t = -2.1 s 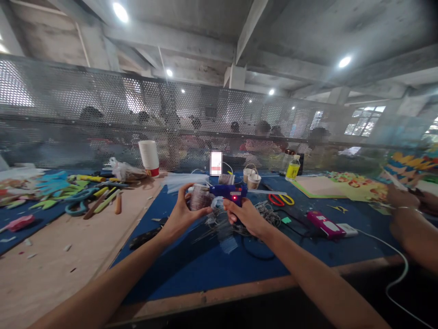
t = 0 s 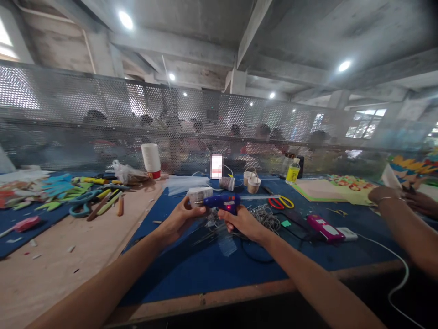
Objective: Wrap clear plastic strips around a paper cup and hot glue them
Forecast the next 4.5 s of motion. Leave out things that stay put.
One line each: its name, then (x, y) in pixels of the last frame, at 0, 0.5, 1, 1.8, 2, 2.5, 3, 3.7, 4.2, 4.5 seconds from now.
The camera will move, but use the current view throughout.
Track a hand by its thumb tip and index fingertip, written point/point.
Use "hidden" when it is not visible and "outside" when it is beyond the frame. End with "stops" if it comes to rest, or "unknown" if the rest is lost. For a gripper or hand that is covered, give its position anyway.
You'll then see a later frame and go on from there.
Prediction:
blue hot glue gun: (223, 202) (234, 192) (230, 196) (233, 194) (230, 196) (227, 200) stops
left hand: (206, 209)/(206, 195) (210, 211)/(196, 186) (210, 212)/(195, 185) stops
right hand: (218, 211)/(219, 218) (227, 199)/(228, 209) (224, 204)/(225, 207) (230, 201)/(234, 202) (227, 203)/(235, 207) stops

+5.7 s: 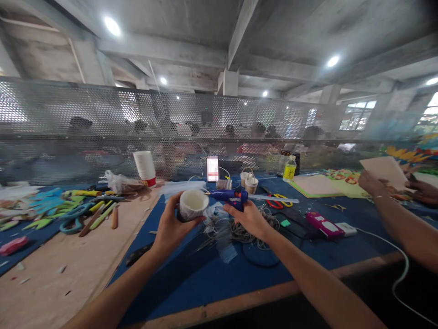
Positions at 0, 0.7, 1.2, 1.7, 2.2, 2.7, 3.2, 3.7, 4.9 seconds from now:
wrapped paper cup: (193, 205) (193, 206) (195, 205) (197, 207) (193, 204) (195, 204) (194, 204) (200, 209) (202, 214)
left hand: (202, 215)/(187, 194) (201, 214)/(188, 194) (204, 216)/(190, 194) (204, 218)/(191, 196) (202, 215)/(187, 194) (204, 215)/(189, 195) (203, 215)/(189, 194) (207, 221)/(196, 198) (209, 230)/(209, 206)

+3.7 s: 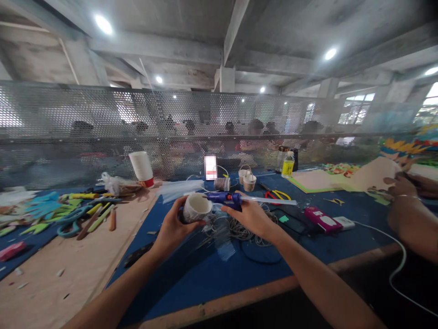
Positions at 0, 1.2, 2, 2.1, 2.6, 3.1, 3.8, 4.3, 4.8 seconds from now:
wrapped paper cup: (197, 208) (199, 213) (202, 211) (202, 210) (200, 208) (200, 207) (196, 207) (198, 204) (189, 204)
blue hot glue gun: (226, 199) (233, 190) (229, 195) (228, 196) (229, 193) (229, 193) (232, 192) (227, 198) (218, 209)
left hand: (204, 220)/(193, 197) (206, 229)/(206, 205) (204, 224)/(201, 195) (205, 224)/(202, 195) (201, 224)/(204, 196) (189, 203)/(201, 193) (184, 200)/(205, 199) (189, 203)/(193, 192) (193, 205)/(184, 193)
right hand: (223, 208)/(224, 202) (225, 199)/(225, 203) (220, 207)/(219, 207) (221, 206)/(217, 205) (222, 201)/(217, 203) (222, 202)/(218, 206) (225, 202)/(225, 207) (222, 208)/(226, 208) (221, 214)/(224, 212)

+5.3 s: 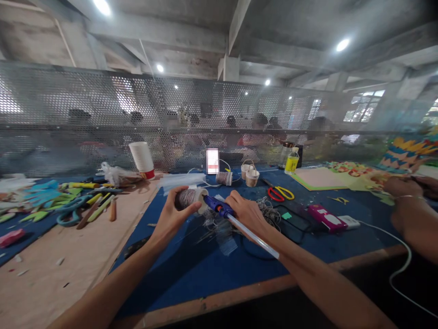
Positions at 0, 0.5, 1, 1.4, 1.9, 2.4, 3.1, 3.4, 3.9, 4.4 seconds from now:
blue hot glue gun: (219, 207) (217, 207) (217, 208) (217, 208) (219, 203) (222, 199) (223, 198) (222, 204) (223, 198) (219, 205)
left hand: (199, 200)/(189, 188) (201, 202)/(190, 188) (201, 202)/(190, 188) (201, 201)/(190, 188) (193, 196)/(188, 190) (194, 197)/(192, 190) (191, 194)/(194, 193) (195, 196)/(190, 191) (190, 193)/(187, 188) (184, 191)/(192, 187)
right hand: (224, 210)/(227, 209) (224, 212)/(226, 208) (224, 212)/(228, 208) (225, 212)/(228, 209) (220, 210)/(225, 207) (219, 208)/(227, 205) (221, 207)/(228, 205) (220, 211)/(227, 209) (220, 207)/(227, 205) (216, 215)/(224, 213)

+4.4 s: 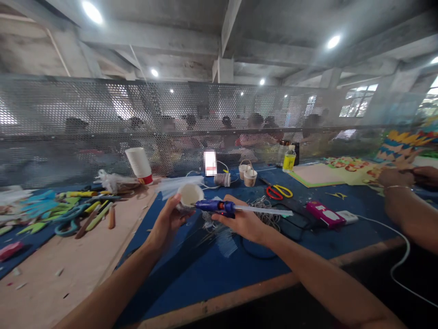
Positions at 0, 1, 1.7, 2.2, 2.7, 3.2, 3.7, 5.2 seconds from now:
wrapped paper cup: (190, 197) (198, 207) (200, 203) (201, 206) (192, 205) (190, 207) (194, 207) (195, 203)
blue hot glue gun: (217, 207) (227, 193) (234, 184) (234, 185) (228, 190) (227, 191) (230, 189) (222, 201)
left hand: (181, 195)/(189, 191) (187, 199)/(210, 201) (188, 199)/(204, 196) (189, 205)/(206, 198) (184, 206)/(200, 199) (182, 203)/(200, 200) (185, 202)/(203, 203) (189, 200)/(201, 196)
right hand: (214, 217)/(222, 215) (220, 201)/(213, 199) (229, 189)/(224, 195) (227, 191)/(222, 198) (220, 199)/(210, 201) (219, 200)/(210, 204) (223, 196)/(215, 204) (216, 212)/(218, 211)

